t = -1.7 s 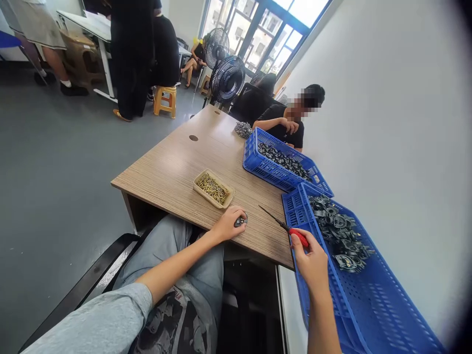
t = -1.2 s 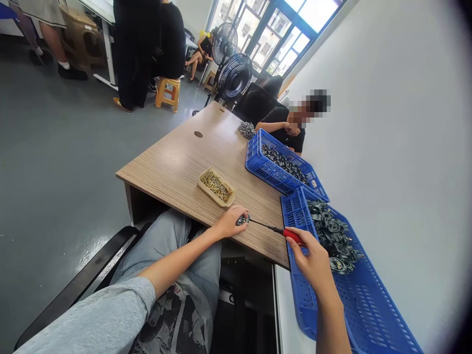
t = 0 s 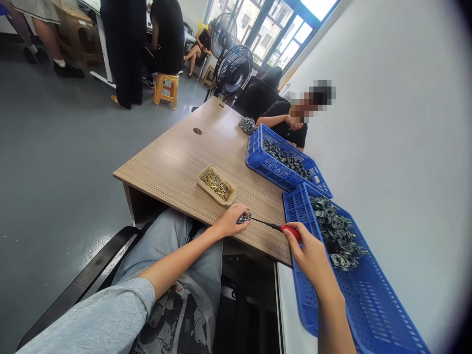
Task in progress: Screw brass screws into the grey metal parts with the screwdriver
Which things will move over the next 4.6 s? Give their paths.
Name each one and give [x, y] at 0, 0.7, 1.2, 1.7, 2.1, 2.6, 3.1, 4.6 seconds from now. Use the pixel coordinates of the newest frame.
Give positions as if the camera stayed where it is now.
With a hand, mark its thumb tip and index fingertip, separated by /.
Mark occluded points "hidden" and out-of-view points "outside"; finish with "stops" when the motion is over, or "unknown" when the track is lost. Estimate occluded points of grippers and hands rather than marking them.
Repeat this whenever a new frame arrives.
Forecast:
right hand: [285, 231]/[283, 229] [284, 222]/[286, 220] [284, 218]/[289, 221] [284, 221]/[285, 218] [285, 222]/[287, 221] [285, 218]/[289, 220] [284, 219]/[290, 222] [284, 216]/[293, 226]

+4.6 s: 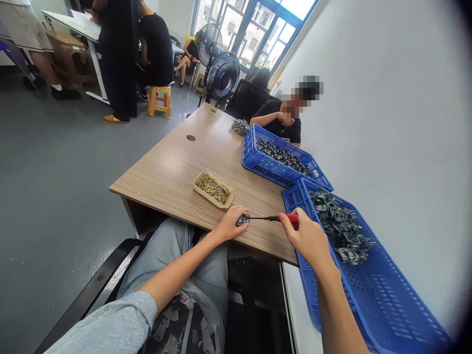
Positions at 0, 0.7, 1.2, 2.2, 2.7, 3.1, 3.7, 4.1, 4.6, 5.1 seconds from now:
right hand: [281, 215]/[291, 224] [280, 218]/[280, 214] [281, 217]/[285, 219] [280, 219]/[282, 217] [281, 218]/[284, 217] [281, 218]/[284, 217] [280, 215]/[287, 219] [281, 214]/[288, 218] [278, 218]/[284, 217] [279, 217]/[282, 217]

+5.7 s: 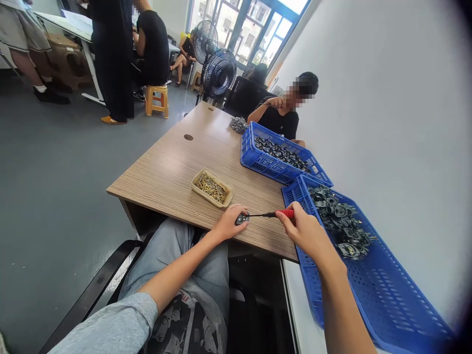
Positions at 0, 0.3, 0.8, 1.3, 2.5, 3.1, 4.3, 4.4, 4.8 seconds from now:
left hand: [247, 223]/[249, 216] [247, 223]/[249, 216] [247, 223]/[249, 217] [247, 223]/[249, 216] [247, 223]/[249, 216] [247, 223]/[249, 216] [249, 230]/[248, 206] stops
right hand: [278, 213]/[285, 217] [279, 213]/[284, 216] [280, 213]/[289, 218] [278, 213]/[286, 216] [278, 214]/[286, 218] [278, 215]/[282, 216] [285, 220]/[281, 216] stops

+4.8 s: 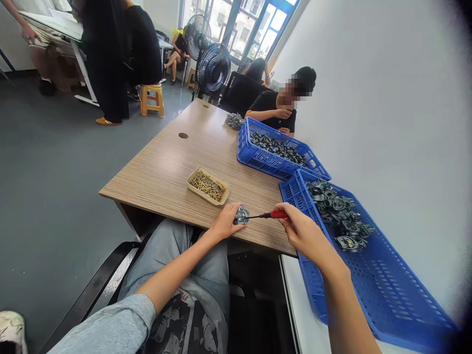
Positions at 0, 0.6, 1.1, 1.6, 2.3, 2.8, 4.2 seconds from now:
red-handled screwdriver: [269, 214] [268, 216] [266, 216] [265, 214] [265, 215] [258, 217] [268, 207]
right hand: [283, 218]/[273, 213] [282, 220]/[271, 212] [276, 218]/[268, 216] [278, 218]/[266, 216] [282, 220]/[267, 217] [278, 228]/[258, 220] [273, 213]/[273, 210]

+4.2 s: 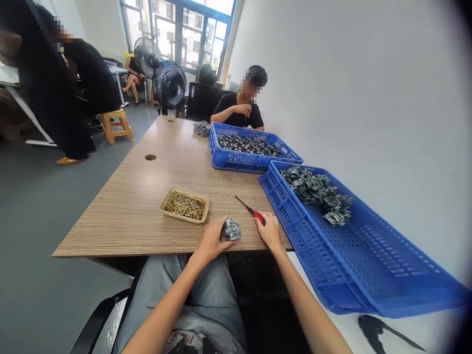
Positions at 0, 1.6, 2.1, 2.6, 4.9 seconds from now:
grey metal part: [231, 230] outside hidden hidden hidden
left hand: [233, 242]/[229, 217] [232, 231]/[226, 213] [232, 232]/[226, 214] [231, 233]/[225, 214] [233, 238]/[215, 209]
right hand: [257, 216]/[257, 212] outside unknown

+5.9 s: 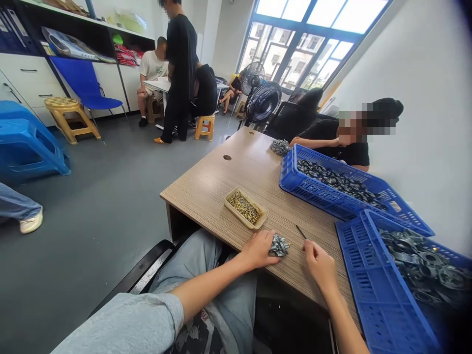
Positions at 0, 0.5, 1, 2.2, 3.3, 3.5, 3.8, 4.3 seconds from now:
red-handled screwdriver: [306, 239] [313, 249] stops
left hand: [281, 261]/[278, 231] [246, 211]/[251, 208] [239, 192]/[238, 194] [276, 235]/[281, 236] [282, 242]/[279, 246] [283, 242]/[280, 245] [284, 246]/[282, 248] [284, 250]/[287, 251]
right hand: [304, 242]/[303, 252] [316, 257]/[322, 254] [318, 258]/[322, 257] [320, 257]/[325, 257] stops

